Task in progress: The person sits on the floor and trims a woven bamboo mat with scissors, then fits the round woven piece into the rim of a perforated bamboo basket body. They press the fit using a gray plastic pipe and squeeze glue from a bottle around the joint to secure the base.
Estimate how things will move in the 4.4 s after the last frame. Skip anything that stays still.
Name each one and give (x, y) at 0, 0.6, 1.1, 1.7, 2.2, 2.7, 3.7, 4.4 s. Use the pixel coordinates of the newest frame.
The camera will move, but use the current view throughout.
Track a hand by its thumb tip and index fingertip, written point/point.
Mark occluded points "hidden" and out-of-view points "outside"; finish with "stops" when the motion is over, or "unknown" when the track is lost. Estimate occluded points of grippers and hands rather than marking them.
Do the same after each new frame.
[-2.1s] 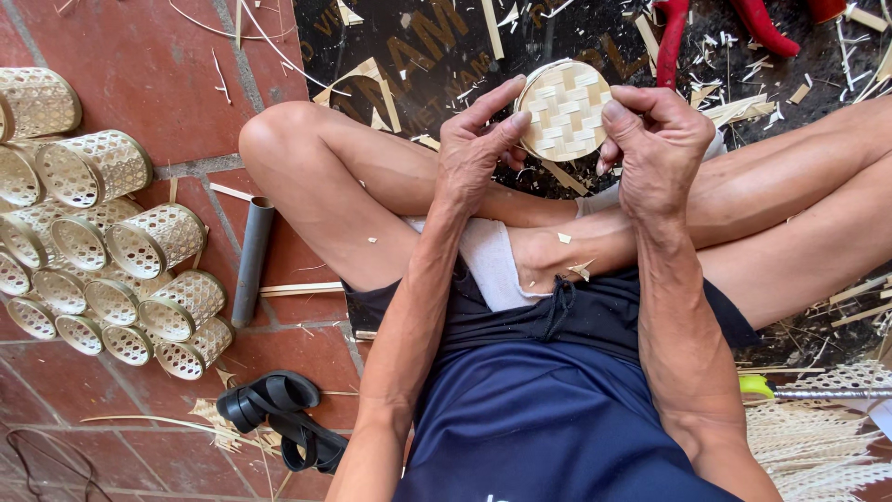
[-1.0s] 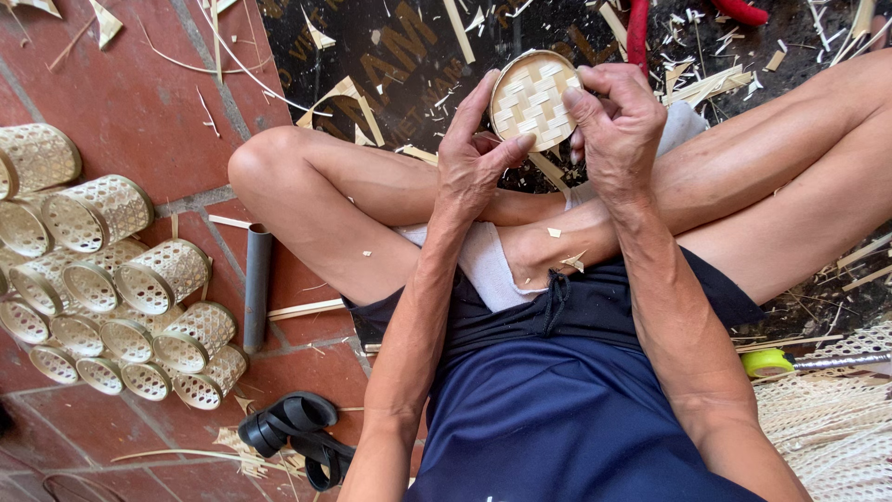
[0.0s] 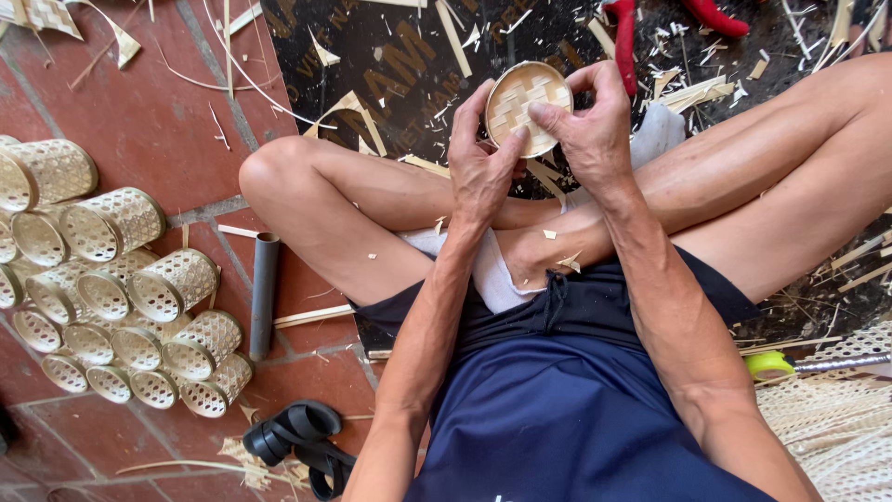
round woven bamboo piece: (530, 112) (508, 125) (506, 137) (517, 141) (515, 130) (550, 113) (533, 103) (519, 110)
perforated bamboo basket body: (530, 109) (508, 122) (506, 134) (516, 140) (513, 118) (512, 123) (533, 98) (519, 108)
left hand: (520, 127)/(488, 83) (497, 123)/(475, 87) (491, 117)/(489, 83) (499, 131)/(496, 90) (491, 125)/(488, 88) (474, 158)/(491, 132) (495, 112)/(484, 82) (489, 123)/(476, 94)
right hand: (531, 105)/(565, 84) (528, 116)/(531, 89) (519, 108)/(512, 85) (532, 108)/(524, 89) (530, 103)/(525, 77) (561, 80)/(553, 71) (564, 67)/(568, 44) (547, 87)/(548, 57)

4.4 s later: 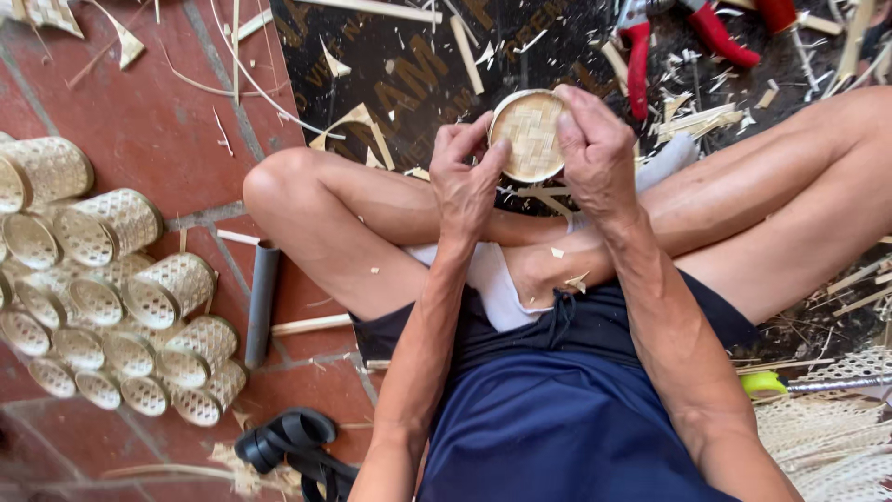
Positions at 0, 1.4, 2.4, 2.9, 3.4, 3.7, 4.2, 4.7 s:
round woven bamboo piece: (531, 137) (540, 109) (537, 113) (535, 122) (535, 128) (522, 124) hidden hidden
perforated bamboo basket body: (531, 135) (537, 105) (537, 110) (535, 120) (532, 126) (521, 111) (513, 122) (504, 151)
left hand: (500, 147)/(488, 118) (513, 139)/(502, 132) (516, 91)/(505, 90) (507, 130)/(494, 116) (510, 153)/(494, 102) (503, 149)/(481, 96) (480, 194)/(443, 164) (511, 235)/(481, 217)
right hand: (562, 117)/(563, 88) (557, 125)/(573, 79) (557, 84)/(563, 70) (562, 120)/(576, 108) (563, 129)/(574, 114) (554, 130)/(564, 103) (549, 189)/(562, 177) (576, 166)/(590, 151)

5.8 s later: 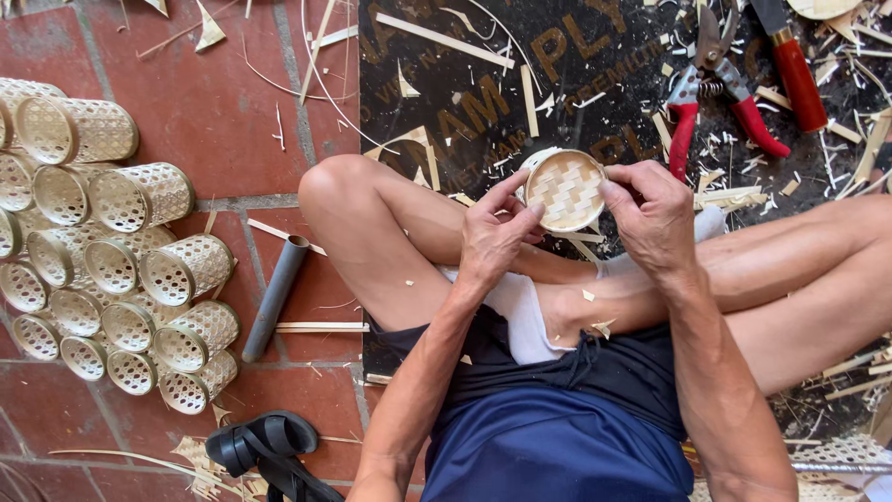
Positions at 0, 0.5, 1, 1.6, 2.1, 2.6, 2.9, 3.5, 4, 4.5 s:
round woven bamboo piece: (566, 192) (570, 191) (587, 204) (566, 203) (596, 206) (596, 206) (596, 206) (591, 193) (595, 194) (591, 187)
perforated bamboo basket body: (563, 188) (567, 187) (584, 202) (566, 197) (596, 204) (596, 204) (596, 204) (592, 186) (596, 188) (590, 179)
thin curved bamboo strip: (513, 38) (513, 38) (515, 18) (644, 97) (641, 259) (688, 264) (674, 264) (604, 225) (611, 230) (615, 151)
straight flat bamboo strip: (445, 40) (422, 20) (435, 109) stops
left hand: (540, 208)/(530, 172) (542, 205)/(534, 172) (558, 221)/(547, 183) (541, 179)/(545, 159) (542, 237)/(540, 202) (503, 242)/(512, 219) (529, 269)/(547, 252) (552, 250)/(569, 224) (571, 235)/(582, 215) (561, 238)/(572, 222)
right hand: (605, 185)/(609, 175) (474, 59)/(473, 51) (483, 53)/(482, 55) (659, 106)/(649, 92) (697, 291)/(684, 269) (813, 280)/(779, 260) (749, 267)/(743, 249) (596, 253)/(589, 236) (596, 255)/(596, 240) (596, 241)/(591, 223)

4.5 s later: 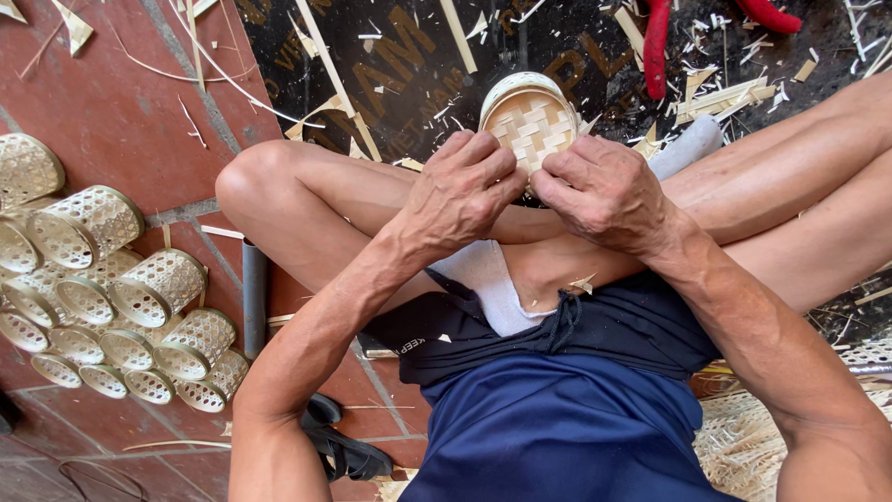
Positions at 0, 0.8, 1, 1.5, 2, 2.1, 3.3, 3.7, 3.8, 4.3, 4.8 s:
round woven bamboo piece: (531, 130) (525, 122) (525, 122) (531, 135) (527, 129) (528, 127) (525, 128) (523, 128) (518, 132) (512, 148) (517, 157)
perforated bamboo basket body: (528, 120) (522, 116) (522, 116) (528, 127) (526, 122) (526, 121) (523, 120) (521, 117) (521, 116) (513, 141) (518, 150)
left hand: (509, 196)/(517, 176) (507, 187)/(508, 176) (507, 190)/(509, 176) (505, 193)/(512, 183) (502, 183)/(514, 166) (503, 181)/(514, 165) (519, 174)/(516, 170) (512, 183)/(514, 176) (513, 190)/(518, 177) (508, 194)/(505, 194) (511, 201)/(513, 200)
right hand: (550, 191)/(539, 174) (555, 177)/(532, 171) (557, 179)/(531, 172) (551, 192)/(540, 186) (545, 174)/(554, 173) (546, 173)/(552, 172) (538, 163)/(547, 160) (536, 179)/(546, 167) (541, 192)/(541, 174) (523, 198)/(541, 194) (537, 203)/(545, 198)

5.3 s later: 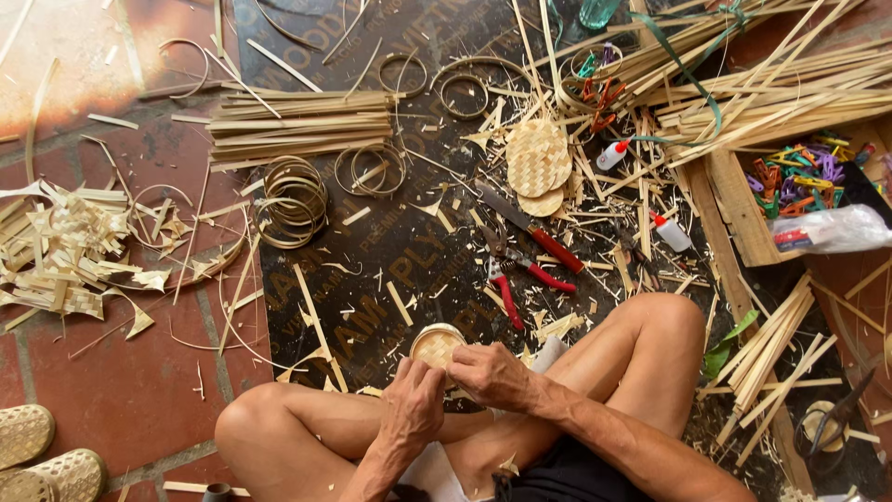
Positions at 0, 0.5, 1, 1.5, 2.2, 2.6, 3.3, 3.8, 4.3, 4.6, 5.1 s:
left hand: (440, 380)/(440, 378) (436, 374)/(445, 365) stops
right hand: (452, 377)/(458, 372) (464, 369)/(453, 359) (458, 368)/(453, 357) (463, 368)/(457, 356) (457, 358)/(459, 356) (456, 362)/(458, 356) (464, 360)/(466, 358) (457, 362)/(463, 358) (456, 362)/(465, 361) (458, 362)/(463, 358) (458, 357)/(468, 354)

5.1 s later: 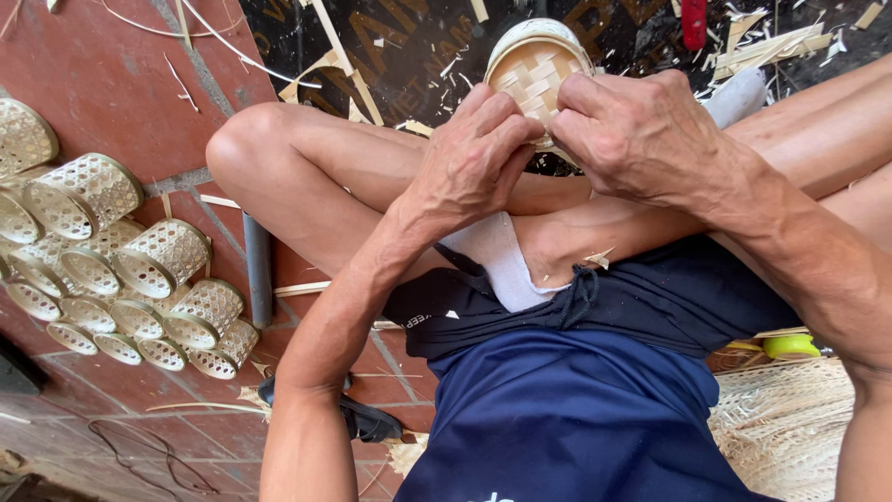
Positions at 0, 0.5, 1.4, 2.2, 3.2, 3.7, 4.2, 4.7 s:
round woven bamboo piece: (538, 82) (546, 89) (539, 95) (535, 115) (527, 119) stops
perforated bamboo basket body: (538, 72) (543, 83) (537, 91) (532, 112) (526, 114) stops
thin curved bamboo strip: (538, 39) (540, 53) (533, 58) (530, 76) (523, 80) stops
left hand: (532, 150)/(535, 133) (531, 160)/(520, 152) (522, 162)/(514, 159) (520, 177)/(518, 173) (528, 171)/(519, 170) (521, 168)/(526, 154) stops
right hand: (563, 131)/(583, 130) (543, 156)/(569, 153) (555, 154)/(561, 151) (553, 185)/(560, 182) (551, 160)/(561, 162) (549, 158)/(558, 160) stops

